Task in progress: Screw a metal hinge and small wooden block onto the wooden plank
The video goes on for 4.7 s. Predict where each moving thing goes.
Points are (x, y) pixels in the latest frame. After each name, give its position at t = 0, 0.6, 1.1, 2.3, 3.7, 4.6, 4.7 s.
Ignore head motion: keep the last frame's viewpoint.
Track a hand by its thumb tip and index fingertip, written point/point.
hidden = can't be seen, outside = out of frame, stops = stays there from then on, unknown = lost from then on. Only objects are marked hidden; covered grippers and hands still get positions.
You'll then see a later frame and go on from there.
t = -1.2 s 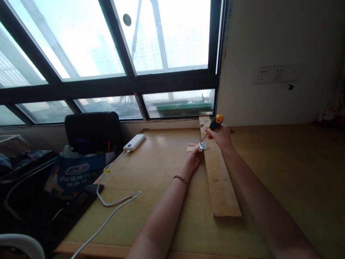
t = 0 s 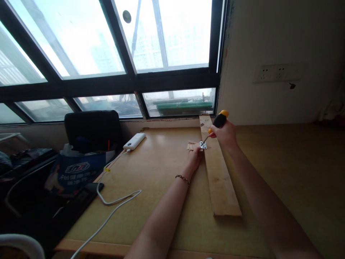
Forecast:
right hand: (209, 125)/(215, 124) (208, 127)/(214, 124) (206, 127)/(214, 123) (205, 131)/(212, 123) (206, 130)/(211, 129) (214, 129)/(219, 127) (214, 128)/(219, 127)

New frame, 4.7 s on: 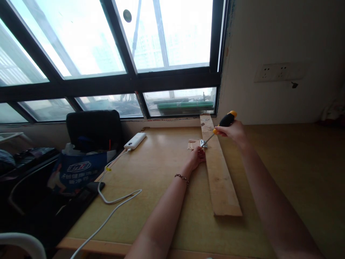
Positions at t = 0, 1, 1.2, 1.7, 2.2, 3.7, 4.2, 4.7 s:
yellow and black screwdriver: (224, 123) (226, 121) (223, 123) (221, 123) (221, 123) (216, 124) (215, 125) (228, 120)
right hand: (214, 128)/(220, 127) (216, 124)/(223, 125) (217, 126)/(223, 124) (215, 126)/(221, 124) (214, 125)/(221, 123) (210, 128)/(215, 125) (208, 129)/(215, 126) (223, 122)/(228, 119)

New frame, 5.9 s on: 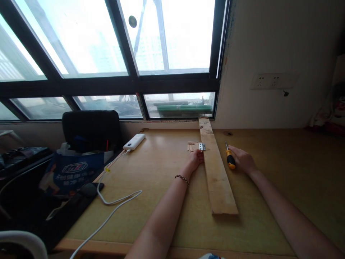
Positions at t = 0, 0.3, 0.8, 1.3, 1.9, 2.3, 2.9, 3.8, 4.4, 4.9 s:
right hand: (236, 155)/(228, 147) (205, 154)/(207, 134) (201, 152)/(201, 140) stops

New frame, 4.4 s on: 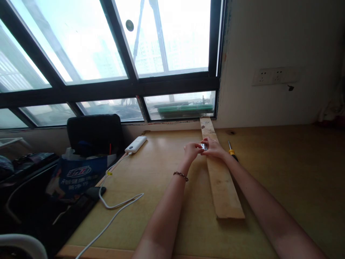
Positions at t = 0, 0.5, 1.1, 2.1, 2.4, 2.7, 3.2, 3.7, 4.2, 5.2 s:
small dark screw: (202, 146) (201, 146) (183, 146) (173, 153) stops
left hand: (203, 150)/(203, 148) (204, 150)/(203, 149) (184, 143)/(183, 143) (178, 142)/(182, 142) (200, 145)/(203, 145) (203, 148)/(205, 146) stops

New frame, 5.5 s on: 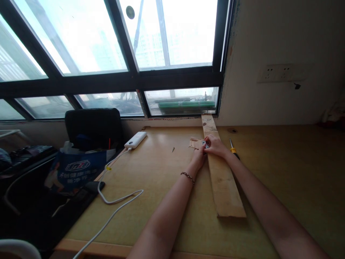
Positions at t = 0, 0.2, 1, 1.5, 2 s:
right hand: (205, 148)/(206, 143) (205, 149)/(206, 143) (205, 142)/(205, 142) stops

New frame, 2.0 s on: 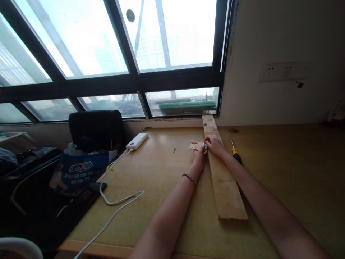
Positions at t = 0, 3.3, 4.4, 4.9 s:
small wooden block: (195, 146) (164, 154) stops
small dark screw: hidden hidden (203, 137) (194, 155)
left hand: (205, 145)/(205, 143) (181, 157)/(183, 156) (186, 154)/(185, 151) (195, 159)/(197, 161)

